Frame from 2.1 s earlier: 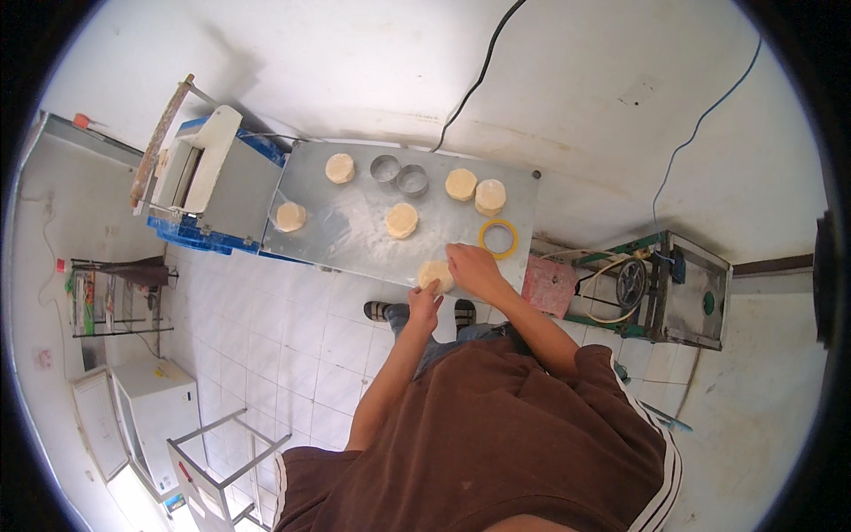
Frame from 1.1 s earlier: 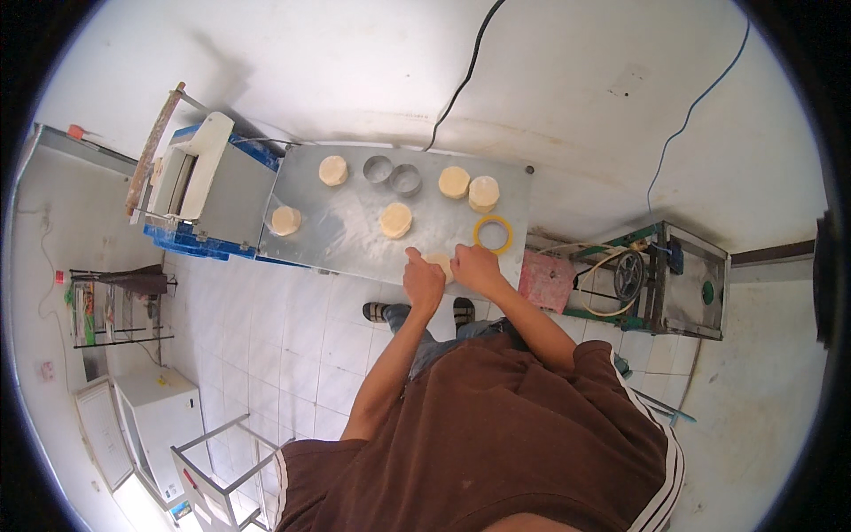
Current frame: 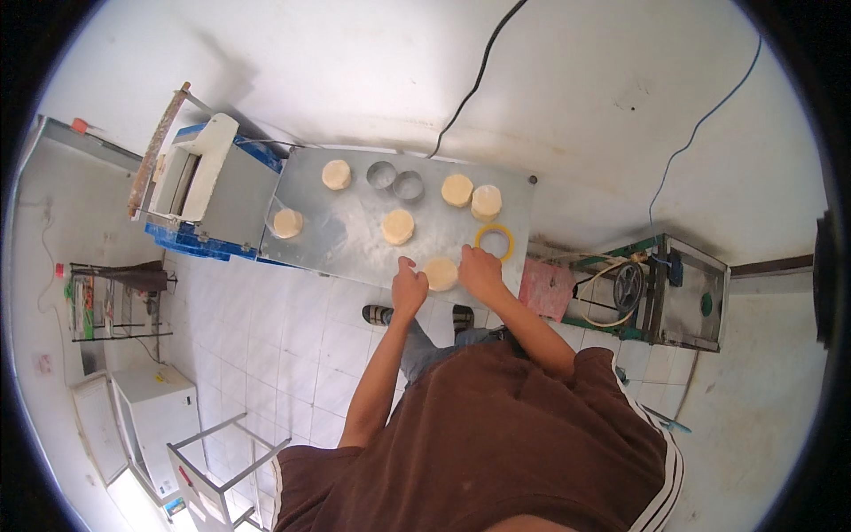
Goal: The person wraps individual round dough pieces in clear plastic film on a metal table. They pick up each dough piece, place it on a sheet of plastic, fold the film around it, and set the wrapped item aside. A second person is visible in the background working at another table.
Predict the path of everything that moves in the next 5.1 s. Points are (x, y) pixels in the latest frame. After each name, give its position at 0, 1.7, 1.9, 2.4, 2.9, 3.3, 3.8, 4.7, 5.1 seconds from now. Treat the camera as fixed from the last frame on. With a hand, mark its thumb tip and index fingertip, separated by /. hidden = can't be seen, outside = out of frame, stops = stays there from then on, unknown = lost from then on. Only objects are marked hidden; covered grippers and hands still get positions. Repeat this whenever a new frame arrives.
round dough stack wrapped in plastic: (440, 274) hidden hidden (291, 191) stops
clear plastic bag: hidden hidden hidden hidden (354, 229) (354, 229) (352, 230) (340, 221) (395, 245)
left hand: (420, 273)/(410, 262) (309, 200)/(307, 203) (310, 202)/(310, 207) (338, 226)/(334, 221) (353, 258)/(354, 247) (363, 261)/(362, 249) (364, 250)/(367, 243) (326, 216)/(320, 215) (393, 237)/(386, 240)
right hand: (463, 264)/(469, 257) (275, 164)/(274, 152) (276, 158)/(278, 150) (334, 176)/(333, 171) (476, 311)/(475, 304) (432, 272)/(431, 265) (427, 282)/(426, 276) (361, 222)/(363, 226) (405, 247)/(422, 244)

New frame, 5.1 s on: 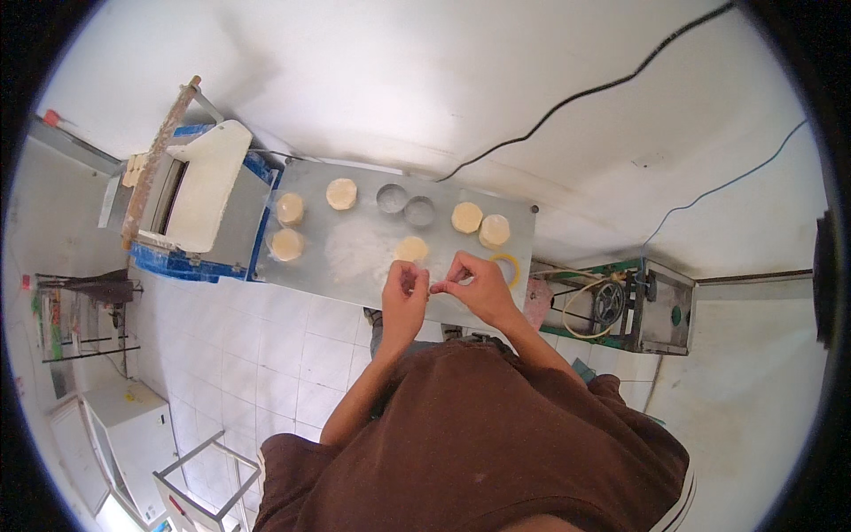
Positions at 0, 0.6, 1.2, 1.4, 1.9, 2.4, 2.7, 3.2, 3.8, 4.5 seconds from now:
clear plastic bag: (425, 279) (468, 301) (464, 303) (457, 302) (435, 300) (395, 280) (400, 285) (426, 274) (426, 289) (406, 334)
left hand: (427, 273)/(418, 276) (476, 296)/(455, 286) (461, 298)/(456, 282) (457, 310)/(446, 285) (418, 300)/(403, 295) (426, 293)/(414, 282) (442, 306)/(438, 284) (450, 315)/(448, 283) (439, 319)/(437, 294) (392, 335)/(383, 323)
right hand: (440, 284)/(455, 280) (495, 302)/(501, 297) (490, 311)/(496, 305) (482, 302)/(490, 296) (459, 291)/(466, 286) (434, 313)/(416, 283) (432, 308)/(410, 285) (436, 313)/(427, 266) (429, 323)/(420, 278) (437, 325)/(418, 319)

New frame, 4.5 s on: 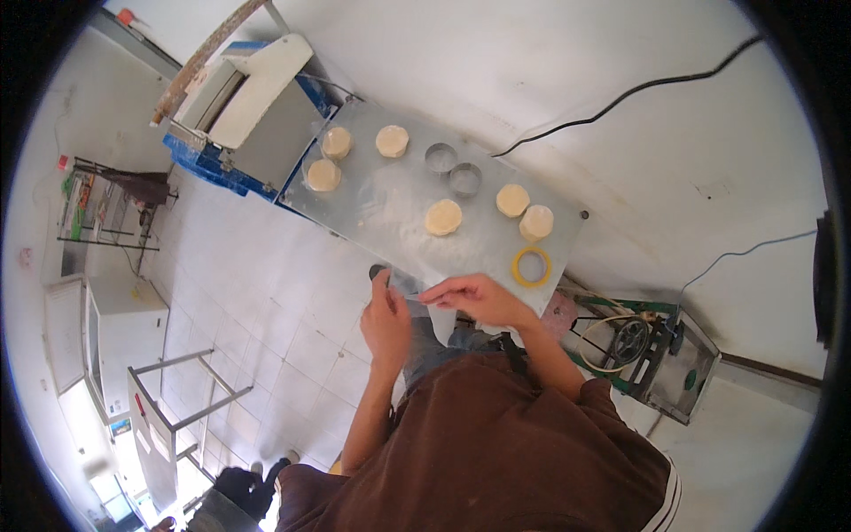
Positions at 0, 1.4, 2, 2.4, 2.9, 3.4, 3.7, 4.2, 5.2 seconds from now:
round dough stack: (443, 217) (426, 261) (418, 264) (409, 266) (405, 261) (400, 262) (391, 261) (384, 264) (401, 267)
clear plastic bag: (412, 295) (419, 313) (411, 305) (407, 308) (404, 299) (398, 299) (383, 301) (370, 305) (378, 302)
left hand: (396, 290)/(391, 276) (399, 284)/(408, 292) (404, 269)/(415, 277) (405, 271)/(412, 280) (397, 265)/(406, 269) (394, 266)/(400, 265) (383, 262)/(392, 263) (377, 268)/(387, 270) (389, 270)/(397, 272)
right hand: (447, 295)/(429, 283) (423, 269)/(426, 240) (420, 270)/(433, 250) (415, 271)/(427, 270) (410, 268)/(424, 265) (405, 272)/(415, 271) (412, 261)/(400, 261) (398, 259)/(396, 252) (407, 269)/(403, 268)

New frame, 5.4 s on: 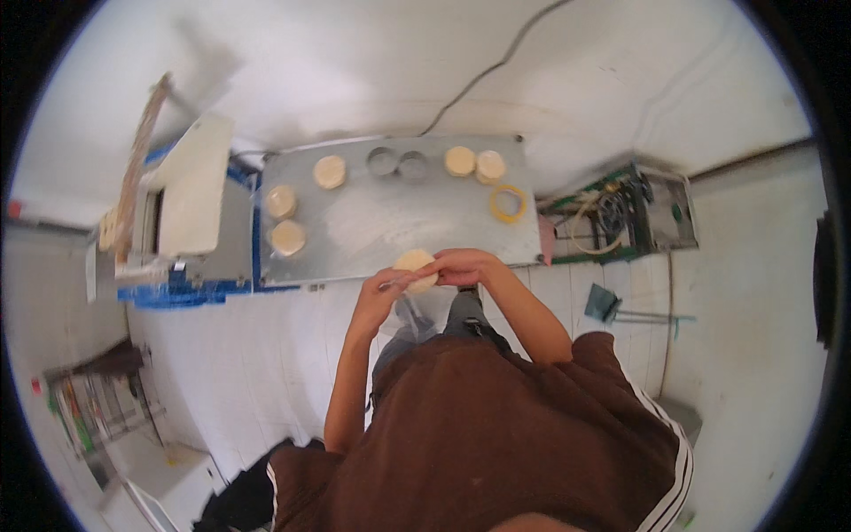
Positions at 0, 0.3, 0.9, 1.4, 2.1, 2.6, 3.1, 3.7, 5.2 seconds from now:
round dough stack: (416, 270) (422, 271) (514, 235) (582, 222) (595, 225) (596, 229) (606, 224) (607, 225) (580, 245)
clear plastic bag: (416, 310) (424, 313) (496, 276) (528, 238) (537, 235) (544, 235) (558, 234) hidden (555, 255)
left hand: (407, 280)/(412, 276) (414, 280)/(419, 277) (500, 243)/(495, 243) (522, 222)/(516, 208) (540, 226)/(530, 230) (550, 225)/(537, 231) (562, 217)/(550, 224) (553, 235)/(545, 243) (554, 259)/(544, 247)
right hand: (419, 271)/(408, 274) (425, 267)/(412, 269) (521, 237)/(506, 226) (588, 221)/(574, 213) (603, 223)/(585, 216) (603, 229)/(588, 223) (611, 226)/(600, 215) (614, 224)/(601, 216) (585, 259)/(577, 230)

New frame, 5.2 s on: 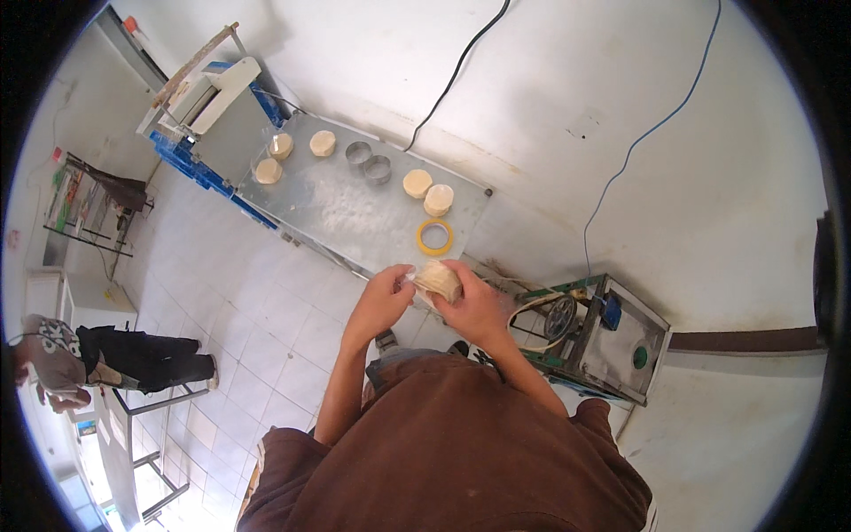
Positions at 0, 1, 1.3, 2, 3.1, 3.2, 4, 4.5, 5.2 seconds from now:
round dough stack: (439, 281) (434, 274) (426, 276) (429, 269) (426, 272) (426, 271) (431, 273) (427, 284) (422, 291)
clear plastic bag: (415, 281) (396, 273) (383, 263) (398, 252) (399, 258) (402, 258) (436, 274) (431, 284) (426, 289)
left hand: (408, 280)/(411, 270) (424, 281)/(418, 272) (436, 290)/(433, 282) (438, 299)/(442, 289) (456, 301)/(459, 292) (460, 302)/(463, 294) (393, 256)/(411, 251) (402, 265)/(409, 264) (395, 268)/(418, 269)
right hand: (436, 297)/(445, 266) (424, 291)/(450, 264) (419, 299)/(445, 271) (432, 286)/(467, 263) (433, 291)/(464, 269) (433, 288)/(464, 267) (432, 286)/(472, 258) (431, 300)/(466, 262) (430, 302)/(446, 250)

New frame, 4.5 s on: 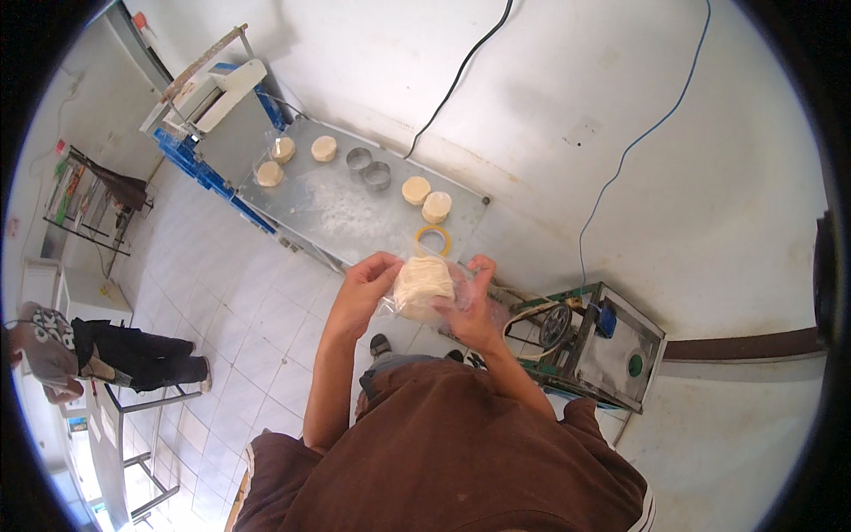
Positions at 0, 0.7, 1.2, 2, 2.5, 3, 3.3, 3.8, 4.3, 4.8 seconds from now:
round dough stack: (424, 286) (419, 293) (422, 312) (414, 310) (409, 312) (411, 305) (392, 281) (363, 247) stops
clear plastic bag: (428, 286) (423, 291) (422, 311) (420, 308) (407, 310) (405, 302) (392, 281) (363, 247) stops
left hand: (400, 267)/(407, 266) (393, 270)/(416, 272) (425, 305)/(433, 292) (421, 302)/(415, 291) (413, 300)/(415, 300) (400, 292)/(410, 293) (388, 270)/(398, 274) (366, 245)/(366, 265) (370, 241)/(357, 222) (355, 240)/(349, 227)
right hand: (428, 301)/(463, 265) (427, 303)/(444, 252) (429, 309)/(428, 257) (444, 302)/(450, 301) (428, 297)/(432, 294) (410, 311)/(430, 299) (406, 279)/(413, 277) (374, 237)/(378, 236) (378, 232)/(397, 229) (388, 241)/(391, 229)

